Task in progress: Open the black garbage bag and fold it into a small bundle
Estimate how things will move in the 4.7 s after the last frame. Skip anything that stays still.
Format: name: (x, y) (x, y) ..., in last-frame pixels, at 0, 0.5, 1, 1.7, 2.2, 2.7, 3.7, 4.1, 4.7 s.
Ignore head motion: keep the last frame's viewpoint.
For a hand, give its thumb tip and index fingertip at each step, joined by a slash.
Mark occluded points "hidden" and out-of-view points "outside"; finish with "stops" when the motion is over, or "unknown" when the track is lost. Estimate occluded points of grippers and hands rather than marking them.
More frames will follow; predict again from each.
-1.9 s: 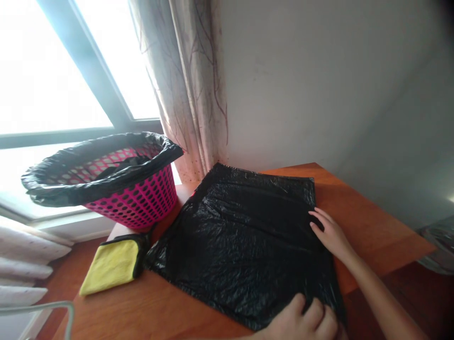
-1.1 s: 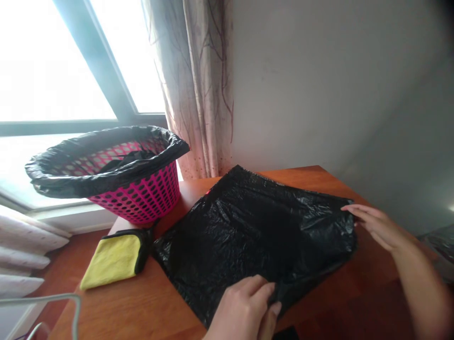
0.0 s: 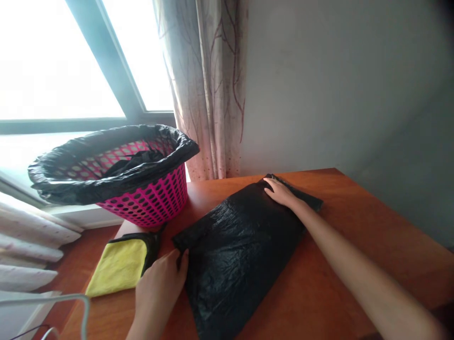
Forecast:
black garbage bag: (243, 249) (244, 248) (246, 248) (246, 252) (248, 253) (248, 259) (230, 243) (234, 239) (228, 240)
left hand: (185, 252)/(180, 267) (185, 257)/(176, 270) (226, 252)/(230, 228) (214, 264)/(220, 236) (222, 264)/(235, 261) (195, 282)/(218, 274) (169, 288)/(160, 260) (179, 276)/(161, 254) (170, 283)/(157, 261)
right hand: (266, 189)/(263, 180) (265, 191)/(263, 182) (263, 191)/(261, 181) (270, 191)/(269, 181) (305, 275)/(282, 268) (295, 259)/(284, 262) (286, 193)/(280, 187) (298, 189)/(297, 187) (287, 179)/(285, 179)

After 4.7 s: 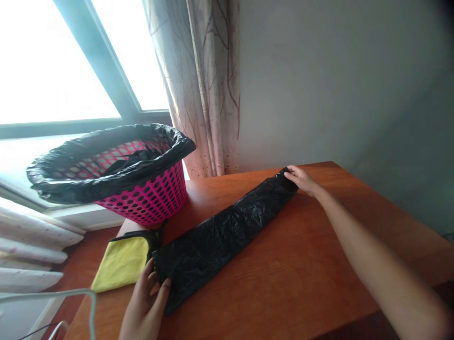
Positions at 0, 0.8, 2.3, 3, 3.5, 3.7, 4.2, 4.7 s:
black garbage bag: (227, 234) (228, 238) (234, 231) (246, 220) (248, 214) (246, 230) (229, 241) (228, 250)
left hand: (171, 276)/(158, 257) (168, 278)/(152, 258) (210, 266)/(205, 237) (246, 240)/(252, 228) (249, 239)/(252, 223) (256, 228)/(254, 213) (183, 275)/(192, 252) (201, 289)/(214, 268)
right hand: (283, 173)/(282, 173) (296, 193)/(292, 190) (265, 197)/(265, 186) (287, 190)/(293, 195) (287, 169)/(287, 169) (260, 175)/(256, 175) (235, 290)/(219, 277) (246, 249)/(232, 242)

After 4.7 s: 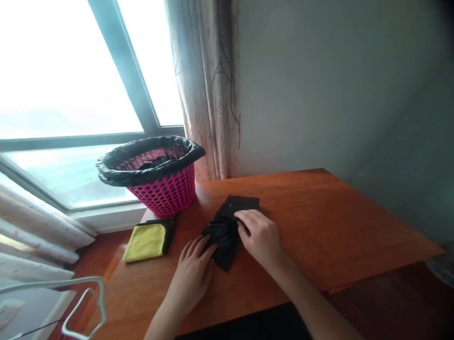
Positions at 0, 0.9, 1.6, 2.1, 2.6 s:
left hand: (207, 259)/(218, 245) (224, 248)/(226, 232) (220, 252)/(225, 235) (213, 257)/(220, 237) (243, 239)/(244, 220)
right hand: (241, 222)/(231, 217) (245, 234)/(239, 223) (256, 201)/(252, 203) (254, 205)/(247, 204) (268, 206)/(263, 201)

